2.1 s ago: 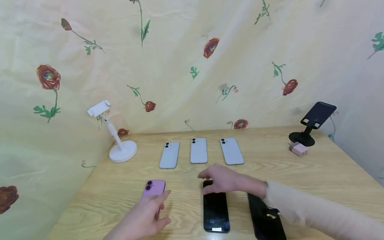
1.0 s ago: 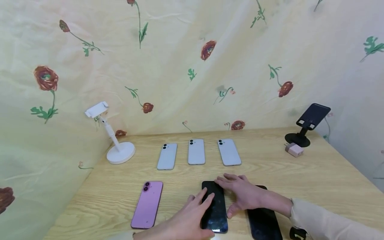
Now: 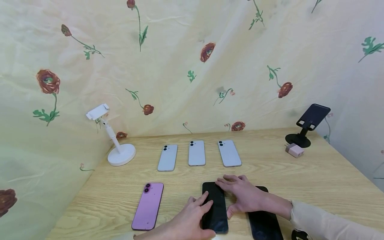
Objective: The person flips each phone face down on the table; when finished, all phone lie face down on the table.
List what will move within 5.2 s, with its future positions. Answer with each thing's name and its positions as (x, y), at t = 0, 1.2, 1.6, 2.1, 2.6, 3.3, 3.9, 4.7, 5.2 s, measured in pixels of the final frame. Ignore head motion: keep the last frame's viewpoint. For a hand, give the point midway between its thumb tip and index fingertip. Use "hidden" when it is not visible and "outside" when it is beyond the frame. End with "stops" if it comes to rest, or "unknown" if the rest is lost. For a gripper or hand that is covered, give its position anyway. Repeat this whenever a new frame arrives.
blue smartphone: (215, 207) (213, 204) (211, 202) (207, 200) (205, 200) (201, 201) (198, 202) stops
left hand: (222, 216) (219, 214) (217, 212) (212, 205) (213, 206) (209, 204) (203, 204) (198, 207) (198, 208)
right hand: (226, 198) (225, 192) (221, 188) (215, 186) (210, 186) (208, 189) (205, 199) (205, 203) (206, 203)

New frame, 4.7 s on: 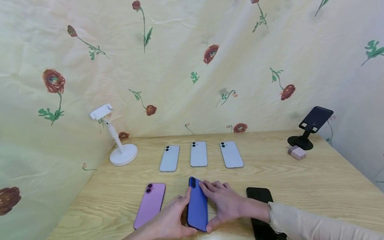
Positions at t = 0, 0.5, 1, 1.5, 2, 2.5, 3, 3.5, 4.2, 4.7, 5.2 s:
left hand: (201, 208) (200, 209) (199, 212) (202, 213) (204, 212) (205, 213) (212, 204) (251, 212) (269, 219) (274, 225) (274, 227)
right hand: (207, 204) (208, 204) (209, 205) (209, 205) (209, 206) (210, 207) (236, 194) (268, 198) (280, 206) stops

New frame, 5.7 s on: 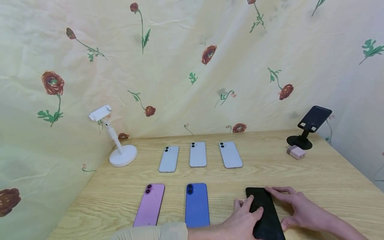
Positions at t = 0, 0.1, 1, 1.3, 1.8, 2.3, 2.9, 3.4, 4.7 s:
pink-purple smartphone: (265, 215) (265, 214) (264, 213) (264, 212) (262, 210) (261, 209) (259, 208) (255, 208) (245, 209)
left hand: (273, 226) (273, 226) (271, 222) (271, 222) (268, 215) (268, 212) (271, 216) (266, 215) (256, 216)
right hand: (277, 206) (277, 205) (277, 202) (277, 200) (275, 198) (271, 197) (268, 197) (263, 202) (254, 208)

